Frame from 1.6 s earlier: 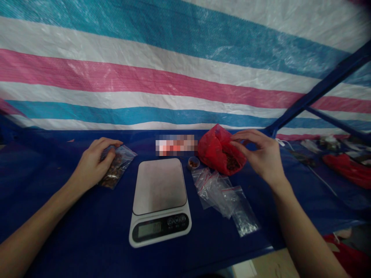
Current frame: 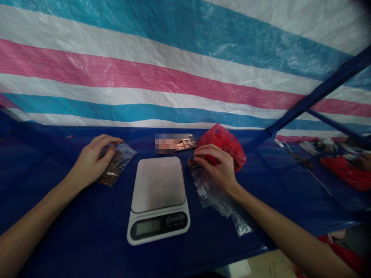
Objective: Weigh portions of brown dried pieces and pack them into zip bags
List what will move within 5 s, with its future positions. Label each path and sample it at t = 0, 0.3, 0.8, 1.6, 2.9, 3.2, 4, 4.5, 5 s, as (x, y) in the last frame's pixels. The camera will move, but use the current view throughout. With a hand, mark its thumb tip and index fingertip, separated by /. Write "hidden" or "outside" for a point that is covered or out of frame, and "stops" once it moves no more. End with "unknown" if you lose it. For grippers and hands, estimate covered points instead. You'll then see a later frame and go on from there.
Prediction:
right hand: (195, 157)/(194, 155) (195, 158)/(194, 155) (194, 158)/(195, 156) (192, 159)/(190, 158) (192, 158)/(188, 157) (197, 157)/(192, 158) (219, 151)/(210, 146) (225, 149)/(219, 148) (207, 148)/(207, 148)

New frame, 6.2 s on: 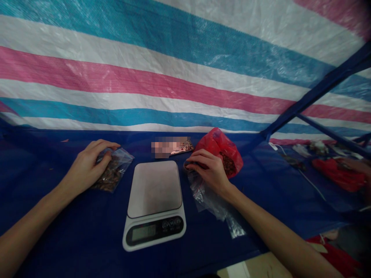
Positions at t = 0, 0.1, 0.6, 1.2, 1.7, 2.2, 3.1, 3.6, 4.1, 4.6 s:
right hand: (187, 164)/(185, 162) (187, 165)/(185, 162) (199, 158)/(190, 153) (222, 160)/(216, 159) (222, 166)/(214, 166) (228, 148)/(226, 149) (191, 164)/(186, 164) (201, 159)/(191, 161) (207, 160)/(197, 162) (194, 252)/(196, 258)

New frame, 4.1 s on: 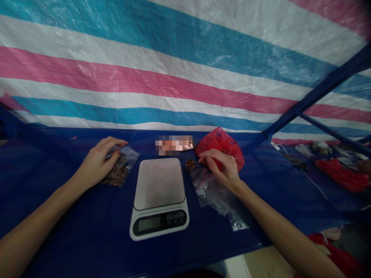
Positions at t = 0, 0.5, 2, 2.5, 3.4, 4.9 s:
small clear plastic cup: (190, 164) (190, 164) (190, 164) (190, 164) (184, 161) (161, 182)
left hand: (120, 150)/(127, 145) (119, 151)/(128, 146) (117, 152)/(127, 146) (118, 152)/(128, 147) (117, 152)/(127, 147) (160, 166)/(167, 138)
right hand: (209, 157)/(199, 158) (197, 243)/(199, 249) (201, 209)/(196, 223) (200, 228)/(194, 242) (181, 169)/(180, 143) (221, 165)/(218, 171)

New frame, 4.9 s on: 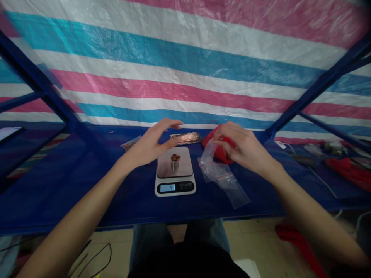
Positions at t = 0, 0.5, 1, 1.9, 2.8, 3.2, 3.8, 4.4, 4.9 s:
clear zip bag: (208, 154) (176, 144) (152, 137) (152, 145) stops
left hand: (178, 139)/(182, 125) (183, 141)/(193, 139) (156, 135)/(160, 127) (152, 142)/(152, 141) stops
right hand: (217, 140)/(215, 145) (190, 151)/(181, 148) (234, 139)/(224, 139) (228, 147)/(221, 147) (175, 154)/(173, 153) (171, 157)/(171, 156) (183, 164)/(180, 162) (177, 151)/(175, 151) (225, 131)/(222, 130)

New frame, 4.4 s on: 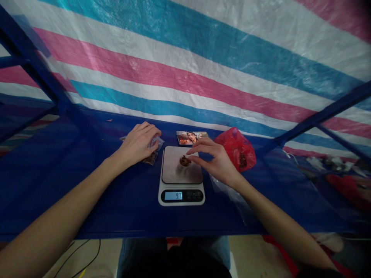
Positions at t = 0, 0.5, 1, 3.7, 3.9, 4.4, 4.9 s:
clear zip bag: (157, 144) (158, 144) (158, 144) hidden (200, 168) (198, 166) (204, 172)
right hand: (191, 155)/(188, 155) (243, 135)/(238, 134) (235, 151)/(227, 149) (209, 149)/(204, 154) (209, 153)/(205, 164) (209, 151)/(208, 161) (205, 156)/(204, 163)

